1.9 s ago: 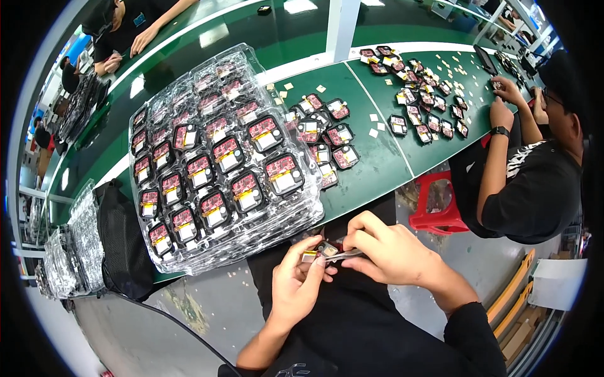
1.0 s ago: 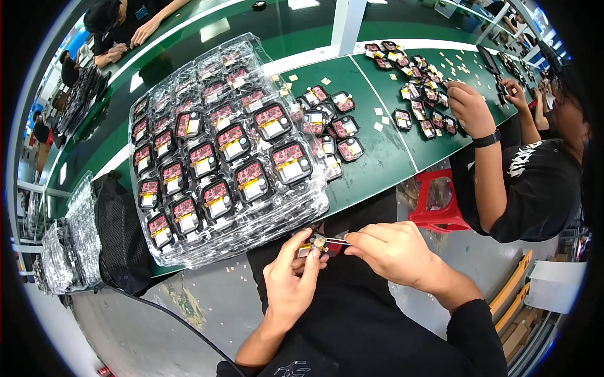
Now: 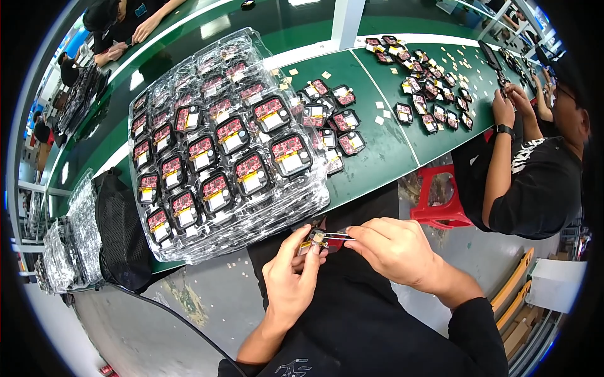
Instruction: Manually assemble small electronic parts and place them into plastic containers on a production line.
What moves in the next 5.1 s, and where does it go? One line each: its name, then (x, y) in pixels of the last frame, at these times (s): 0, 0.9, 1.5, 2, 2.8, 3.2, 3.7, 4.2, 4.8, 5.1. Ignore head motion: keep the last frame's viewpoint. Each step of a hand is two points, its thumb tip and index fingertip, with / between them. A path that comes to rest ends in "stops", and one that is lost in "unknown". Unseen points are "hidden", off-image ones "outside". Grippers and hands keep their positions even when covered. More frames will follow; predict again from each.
metal tweezers: (338, 237) (337, 238) (363, 223) (362, 229) (360, 240) (358, 251) (358, 252) (355, 252) (355, 244) (355, 245)
black watch case with red circuit board and battery: (314, 240) (316, 241) (320, 246) (326, 252) (327, 250) (323, 253) (325, 247) (324, 245) (327, 244) (328, 250)
left hand: (317, 246)/(308, 226) (316, 247)/(309, 226) (318, 252)/(311, 229) (324, 257)/(314, 233) (326, 255)/(323, 233) (331, 252)/(325, 241) (329, 253)/(324, 234) (328, 253)/(324, 232) (330, 254)/(328, 233) (330, 256)/(328, 237)
right hand: (352, 246)/(353, 233) (353, 244)/(354, 237) (365, 229)/(364, 213) (360, 233)/(348, 218) (344, 247)/(340, 239) (345, 254)/(340, 246) (343, 252)/(341, 243) (343, 250)/(336, 241) (339, 246)/(337, 231) (336, 247)/(337, 235)

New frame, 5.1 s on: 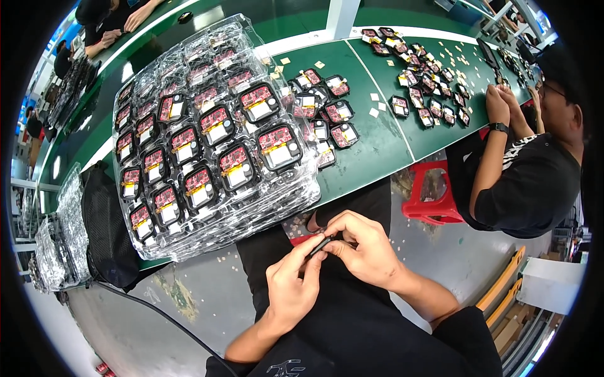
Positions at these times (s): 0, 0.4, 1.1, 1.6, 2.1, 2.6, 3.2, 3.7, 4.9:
metal tweezers: (347, 242) (348, 238) (347, 242) (377, 112) hidden hidden hidden hidden (327, 236)
black watch case with red circuit board and battery: (319, 247) (322, 241) (313, 242) (343, 110) (339, 62) stops
black watch case with red circuit board and battery: (380, 49) (380, 49) (380, 49) (380, 49) (378, 60) (376, 71) (373, 74) (355, 180) (312, 235)
left hand: (321, 253)/(319, 233) (323, 248)/(320, 227) (319, 242)/(315, 229) (338, 253)/(320, 214) (327, 256)/(316, 225) (332, 255)/(329, 231) (334, 254)/(332, 234) (326, 252)/(327, 219) (307, 238)/(308, 214)
right hand: (327, 244)/(329, 231) (331, 240)/(331, 229) (330, 242)/(321, 225) (360, 107)/(358, 99) (373, 57)/(380, 52) (382, 68)/(386, 61) (372, 84)/(384, 76) (355, 198)/(374, 175) (351, 250)/(345, 230)

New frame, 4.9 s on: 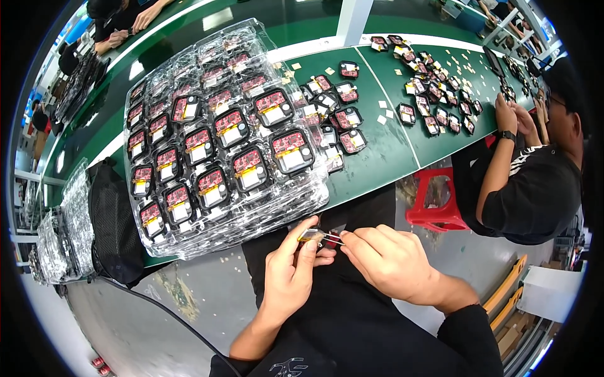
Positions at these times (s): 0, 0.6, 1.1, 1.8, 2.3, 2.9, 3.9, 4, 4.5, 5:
metal tweezers: (333, 238) (330, 240) (330, 240) (328, 240) (326, 241) (327, 240) (330, 240) (330, 239) (349, 233) (339, 225)
left hand: (314, 240)/(315, 217) (310, 241)/(311, 217) (308, 240)/(310, 218) (306, 240)/(308, 217) (305, 241)/(306, 218) (305, 240)/(305, 218) (306, 242)/(307, 220) (306, 242)/(308, 220) (296, 239)/(301, 219) (292, 238)/(308, 225)
right hand: (355, 253)/(350, 234) (345, 251)/(343, 238) (344, 251)/(343, 238) (346, 250)/(343, 239) (344, 251)/(342, 243) (345, 251)/(342, 239) (349, 246)/(341, 235) (346, 245)/(339, 236) (347, 240)/(352, 230) (347, 228)/(349, 224)

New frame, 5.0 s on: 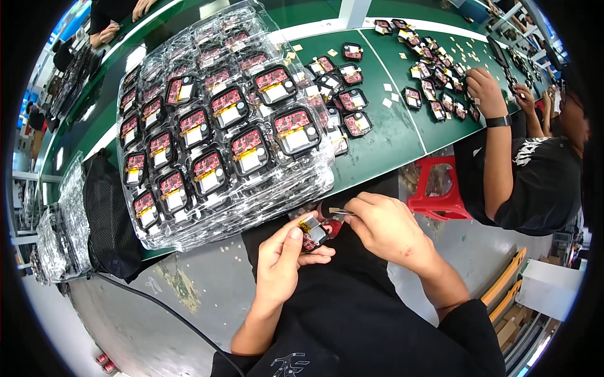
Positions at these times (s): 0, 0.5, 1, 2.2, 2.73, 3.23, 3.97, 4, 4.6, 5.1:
metal tweezers: (343, 212) (362, 219) (355, 225) (351, 237) (351, 237) (353, 231) (356, 227) (356, 226) (357, 226) (397, 154)
black watch case with red circuit board and battery: (313, 234) (317, 232) (319, 233) (313, 231) (314, 230) (315, 229) (324, 234) (324, 233) (330, 234) (369, 155)
left hand: (295, 226)/(310, 212) (314, 237)/(318, 214) (314, 238)/(317, 215) (310, 236)/(312, 209) (313, 238)/(315, 208) (313, 238)/(312, 207) (325, 244)/(325, 215) (325, 244)/(325, 215) (329, 239)/(318, 199) (336, 254)/(314, 199)
right hand: (351, 215)/(353, 211) (338, 219)/(340, 220) (332, 235)/(328, 233) (336, 234)/(329, 223) (330, 235)/(323, 225) (331, 229)/(326, 220) (338, 229)/(333, 215) (338, 229)/(332, 215) (341, 229)/(343, 222) (376, 160)/(380, 151)

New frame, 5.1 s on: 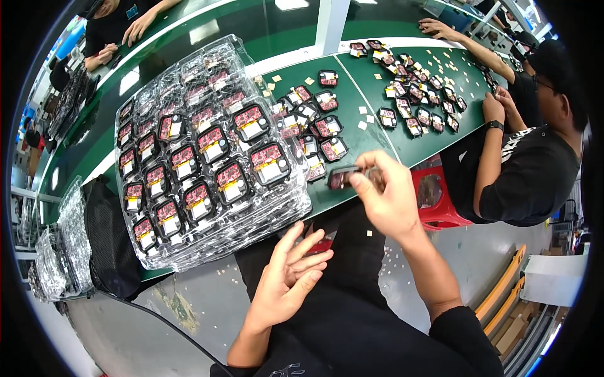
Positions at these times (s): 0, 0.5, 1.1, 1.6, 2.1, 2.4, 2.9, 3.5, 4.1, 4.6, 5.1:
metal tweezers: (372, 173) hidden hidden hidden (325, 243) (330, 252) (331, 250) hidden hidden hidden hidden
black watch case with red circuit board and battery: (343, 177) (327, 95) stops
black watch case with red circuit board and battery: (380, 55) (383, 55) (366, 80) (311, 239) (299, 248) (297, 252) (310, 255) hidden hidden hidden hidden
black watch case with red circuit board and battery: (358, 50) (358, 50) (358, 50) (358, 50) (358, 50) (358, 50) (358, 50) (358, 50) (358, 50) (358, 50) (360, 65)
left hand: (320, 271)/(296, 221) (330, 279)/(325, 244) (327, 277)/(328, 250) (314, 250)/(316, 229) (303, 251)/(293, 231) (299, 257)/(296, 232) (318, 271)/(296, 230) (320, 275)/(308, 240) (277, 283)/(260, 253) (286, 275)/(279, 251) (313, 272)/(312, 249)
right hand: (352, 181)/(356, 172) (373, 67)/(379, 63) (366, 93)/(375, 67) (313, 246)/(319, 218) (338, 253)/(323, 227) (333, 265)/(338, 248) (326, 265)/(322, 250) unknown

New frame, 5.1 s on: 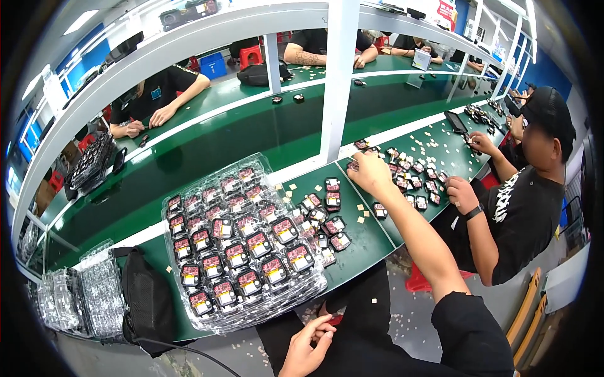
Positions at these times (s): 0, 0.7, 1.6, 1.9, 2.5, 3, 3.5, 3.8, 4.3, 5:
metal tweezers: hidden hidden hidden (356, 327) (356, 330) (357, 340) (358, 332) (358, 325) (340, 313) (337, 311)
black watch case with red circuit board and battery: (354, 166) (344, 310) (334, 318) (335, 312) (337, 315) (337, 320) (337, 316) (335, 314) (321, 314) (320, 315)
left hand: (329, 332)/(327, 315) (362, 325)/(345, 289) (358, 323)/(343, 293) (352, 319)/(338, 293) (333, 316)/(331, 295) (331, 325)/(333, 299) (337, 322)/(335, 304) (335, 320)/(333, 304) (324, 318)/(319, 303) (321, 320)/(316, 305)
right hand: (351, 172)/(359, 164) (358, 313)/(350, 299) (350, 321)/(339, 312) (349, 320)/(342, 303) (345, 326)/(342, 306) (346, 328)/(345, 316) (345, 326)/(345, 309) (343, 330)/(343, 305) (359, 318)/(353, 309) (361, 314)/(352, 307)

